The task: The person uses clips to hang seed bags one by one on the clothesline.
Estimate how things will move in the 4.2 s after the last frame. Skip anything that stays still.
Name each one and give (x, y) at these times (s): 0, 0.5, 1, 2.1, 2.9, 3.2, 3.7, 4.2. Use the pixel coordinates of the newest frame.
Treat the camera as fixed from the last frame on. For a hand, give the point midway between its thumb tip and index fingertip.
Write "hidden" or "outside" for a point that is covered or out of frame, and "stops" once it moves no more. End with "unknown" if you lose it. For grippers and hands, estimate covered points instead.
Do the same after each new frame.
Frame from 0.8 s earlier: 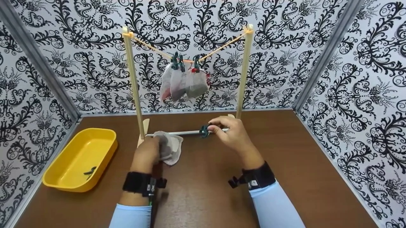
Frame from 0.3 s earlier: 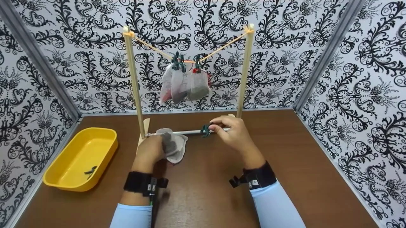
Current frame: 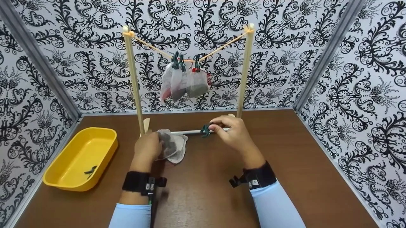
mesh bag of dark seeds: (167, 144) (170, 146) (175, 148) (152, 120) (154, 78) (159, 76) (160, 84) (162, 85)
dark green clip: (206, 130) (207, 132) (207, 131) (210, 128) (176, 44) (168, 48) (166, 58) (168, 63)
left hand: (164, 146) (162, 139) (168, 136) (148, 109) (149, 58) (156, 58) (159, 66) (155, 75)
right hand: (210, 128) (210, 128) (211, 128) (215, 124) (182, 38) (172, 40) (166, 55) (186, 60)

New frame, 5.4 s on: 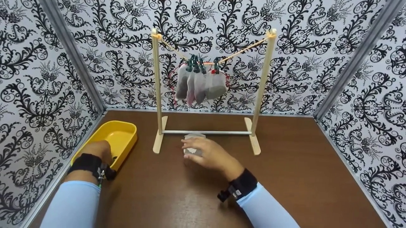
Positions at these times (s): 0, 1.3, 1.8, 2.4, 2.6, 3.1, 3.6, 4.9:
dark green clip: hidden (193, 116) (205, 120) (208, 122) (209, 123) (214, 121) (221, 119) hidden
left hand: (108, 166) (196, 118) (211, 123) (212, 125) (211, 125) (210, 126) (195, 162) unknown
right hand: (185, 154) (213, 126) (213, 127) (216, 127) (215, 127) (220, 123) (228, 121) unknown

